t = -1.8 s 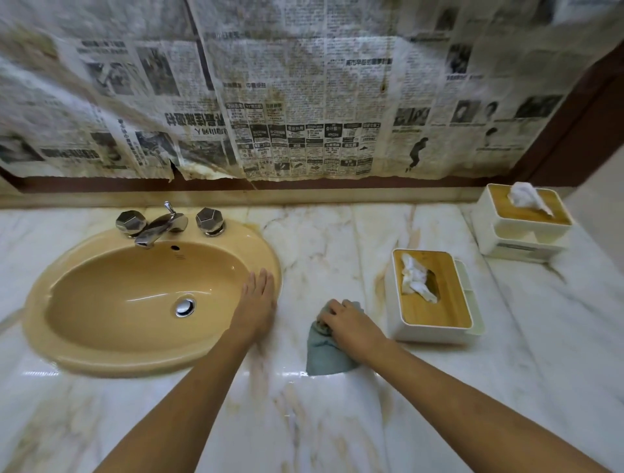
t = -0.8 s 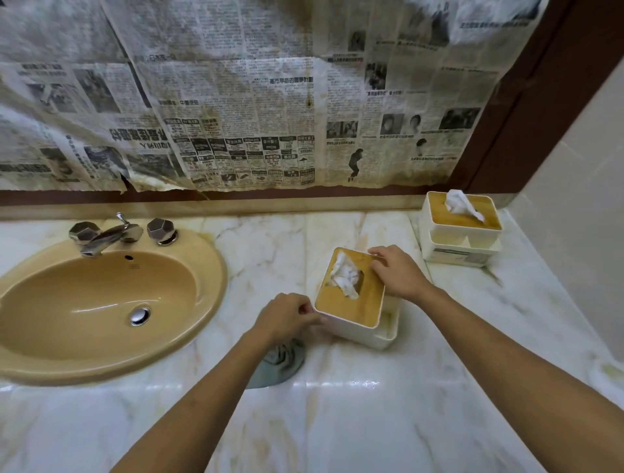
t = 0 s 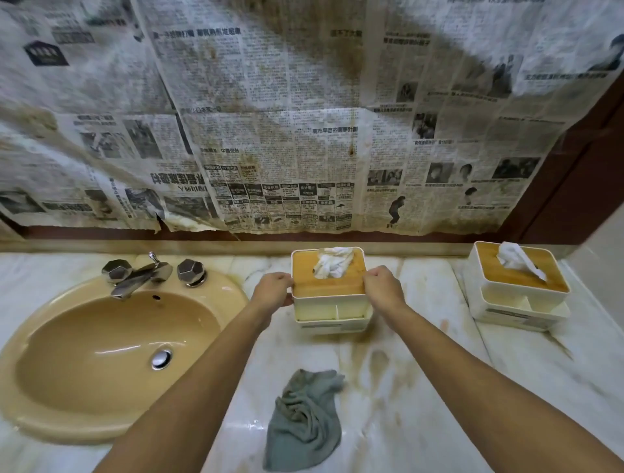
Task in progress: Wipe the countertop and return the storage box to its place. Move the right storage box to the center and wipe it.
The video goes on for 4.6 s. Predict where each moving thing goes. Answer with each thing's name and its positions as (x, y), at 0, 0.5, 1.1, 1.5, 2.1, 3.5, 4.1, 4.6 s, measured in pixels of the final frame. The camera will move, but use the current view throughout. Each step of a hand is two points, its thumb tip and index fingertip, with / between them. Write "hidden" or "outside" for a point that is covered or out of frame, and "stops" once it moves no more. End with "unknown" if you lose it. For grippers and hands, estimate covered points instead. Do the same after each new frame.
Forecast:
gray-green cloth: (304, 419) (304, 419) (304, 419) (304, 419) (314, 431) (385, 454) stops
white tissue storage box with wooden lid: (331, 289) (282, 276) stops
left hand: (290, 285)/(298, 286) (240, 279)/(260, 268) (244, 267)/(251, 264) (247, 282)/(253, 278) (308, 434)/(311, 406) (426, 367)/(416, 371) (484, 260)/(476, 266) (475, 267)/(487, 274)
right hand: (369, 277)/(364, 280) (316, 271)/(305, 277) (317, 271)/(306, 262) (320, 291)/(317, 295) (326, 426)/(327, 416) (529, 363)/(521, 366) (572, 277)/(566, 278) (566, 277)/(553, 290)

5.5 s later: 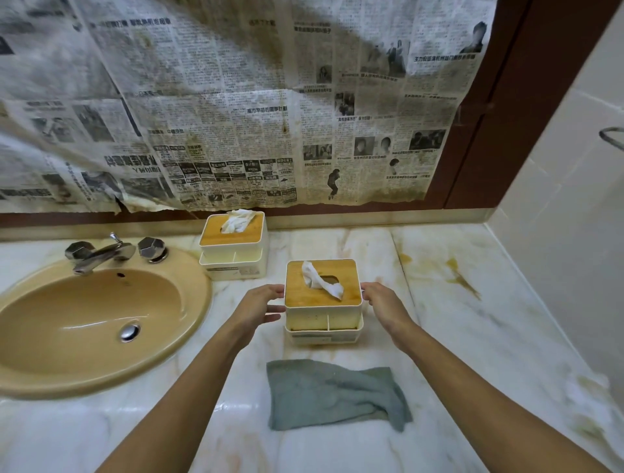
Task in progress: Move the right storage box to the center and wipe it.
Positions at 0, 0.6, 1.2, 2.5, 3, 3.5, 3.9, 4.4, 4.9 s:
gray-green cloth: (334, 394) (334, 392) (330, 357) (348, 390) (397, 345) (392, 329) (382, 300) (359, 257) (352, 273)
white tissue storage box with wooden lid: (324, 300) (323, 301) (323, 301) (323, 301) (326, 300) (322, 300) (331, 289) (325, 294) (324, 302)
left hand: (273, 294)/(287, 291) (296, 368)/(279, 366) (289, 351)/(290, 348) (329, 389)/(332, 384) (345, 277)/(332, 276) (342, 277)/(325, 281) (325, 259)/(326, 279) (327, 262)/(328, 277) (323, 276)/(330, 287)
right hand: (368, 288)/(357, 295) (369, 372)/(372, 366) (375, 338)/(378, 345) (359, 388)/(367, 386) (416, 325)/(406, 327) (415, 316)/(408, 309) (391, 297)/(381, 285) (351, 266)/(359, 239) (344, 298)/(340, 265)

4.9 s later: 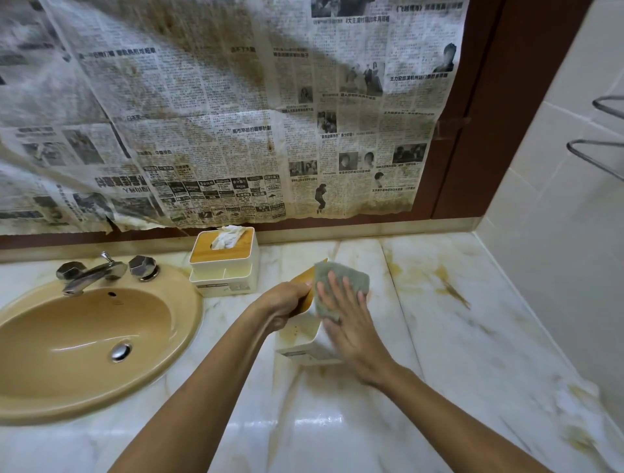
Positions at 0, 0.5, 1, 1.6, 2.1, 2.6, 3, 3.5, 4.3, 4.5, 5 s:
gray-green cloth: (341, 286) (340, 292) (359, 297) (344, 348) (364, 335) (367, 324) (358, 325) (341, 278) (320, 297) (329, 260) (341, 259)
white tissue storage box with wooden lid: (312, 317) (312, 315) (313, 313) (294, 324) (288, 330) (286, 329) (285, 326) (314, 299) stops
left hand: (310, 291)/(316, 302) (310, 286)/(315, 297) (308, 284)/(303, 299) (303, 301)/(302, 313) (288, 330)/(284, 335) (302, 311)/(295, 303) (291, 302)/(294, 305) (301, 281)/(313, 291) (305, 275)/(316, 285) (303, 276)/(318, 284) (302, 275)/(315, 278)
right hand: (328, 313)/(323, 280) (326, 322)/(321, 287) (365, 275)/(342, 280) (361, 324)/(339, 328) (380, 308)/(361, 314) (387, 301)/(368, 303) (373, 305)/(356, 301) (332, 292)/(323, 270) (309, 323)/(298, 290) (330, 272)/(325, 244) (326, 283)/(317, 254)

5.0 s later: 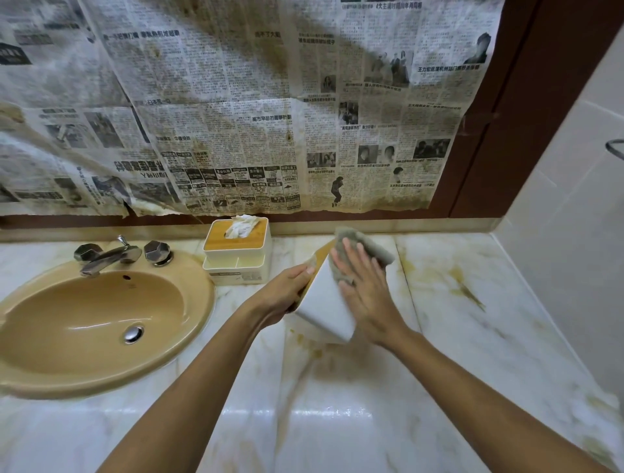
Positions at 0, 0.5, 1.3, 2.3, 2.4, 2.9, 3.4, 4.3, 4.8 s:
gray-green cloth: (359, 254) (385, 305) (385, 316) (381, 319) (382, 320) (367, 309) (355, 268) (350, 282) (386, 302)
white tissue storage box with wooden lid: (326, 295) (302, 315) (297, 318) (295, 317) (294, 317) (316, 306) (320, 309) (319, 303) (303, 295)
left hand: (317, 267)/(330, 272) (304, 299)/(309, 304) (302, 303)/(299, 296) (319, 298)/(306, 297) (320, 297)/(303, 295) (314, 275)/(309, 277) (321, 284)/(323, 279) (319, 282)/(322, 276) (305, 313)/(304, 307)
right hand: (342, 277)/(333, 248) (411, 276)/(392, 278) (395, 296)/(382, 295) (390, 298)/(379, 296) (388, 302)/(379, 297) (372, 299)/(364, 284) (347, 280)/(347, 252) (334, 311)/(333, 277) (416, 277)/(405, 264)

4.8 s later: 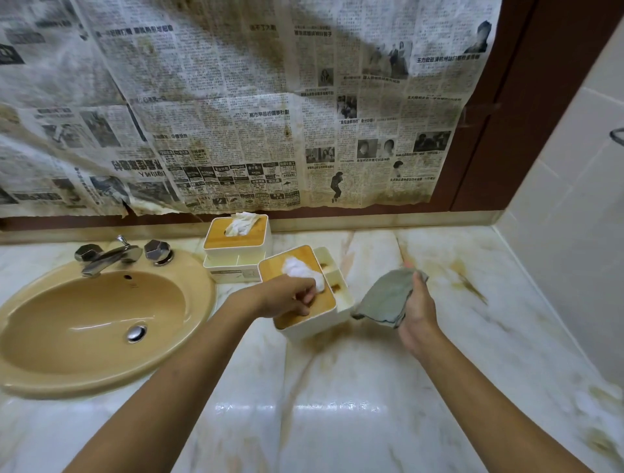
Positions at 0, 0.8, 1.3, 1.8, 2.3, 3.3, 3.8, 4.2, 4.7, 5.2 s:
gray-green cloth: (388, 297) (391, 309) (388, 315) (381, 298) (358, 278) (349, 288) (376, 295) (378, 318) (374, 301) (371, 300)
white tissue storage box with wooden lid: (304, 292) (309, 314) (307, 313) (317, 296) (314, 302) (316, 281) (307, 290) (305, 306) stops
left hand: (306, 310)/(306, 304) (296, 313)/(300, 309) (330, 296)/(302, 280) (309, 272)/(300, 277) (314, 276)/(305, 279) (311, 264)/(303, 265) (317, 282)/(310, 272) (315, 304)/(316, 290) (307, 288)/(317, 287) (298, 260)/(300, 262)
right hand: (417, 272)/(406, 259) (403, 292)/(393, 288) (401, 297)/(389, 293) (384, 292)/(371, 281) (339, 303)/(338, 268) (333, 318)/(330, 282) (390, 262)/(375, 253) (392, 282)/(376, 284) (383, 274)/(375, 261) (380, 272)/(371, 256)

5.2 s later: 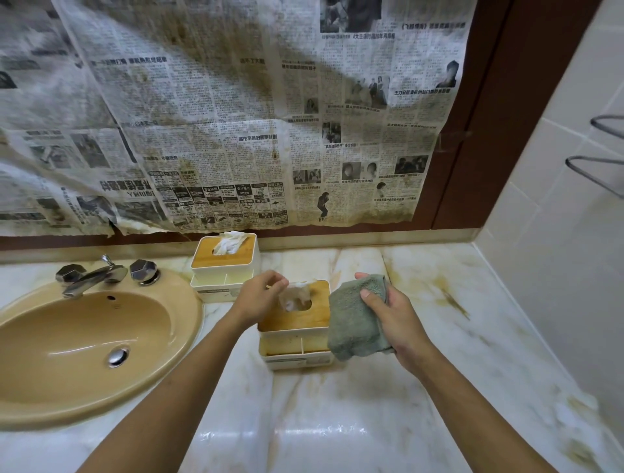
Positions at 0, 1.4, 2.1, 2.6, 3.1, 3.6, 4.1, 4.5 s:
gray-green cloth: (357, 317) (334, 328) (324, 332) (306, 346) (275, 354) (283, 353) (281, 349) (280, 345)
left hand: (286, 278)/(288, 280) (324, 290)/(333, 296) (311, 321)/(303, 324) (252, 297)/(256, 298) (262, 314)/(261, 296) (269, 320)/(265, 296) stops
right hand: (364, 289)/(356, 274) (354, 295)/(336, 299) (339, 328)/(334, 321) (308, 337)/(299, 334) (279, 355)/(277, 355) (277, 355)/(274, 350) (287, 348)/(280, 347) (293, 335)/(287, 329)

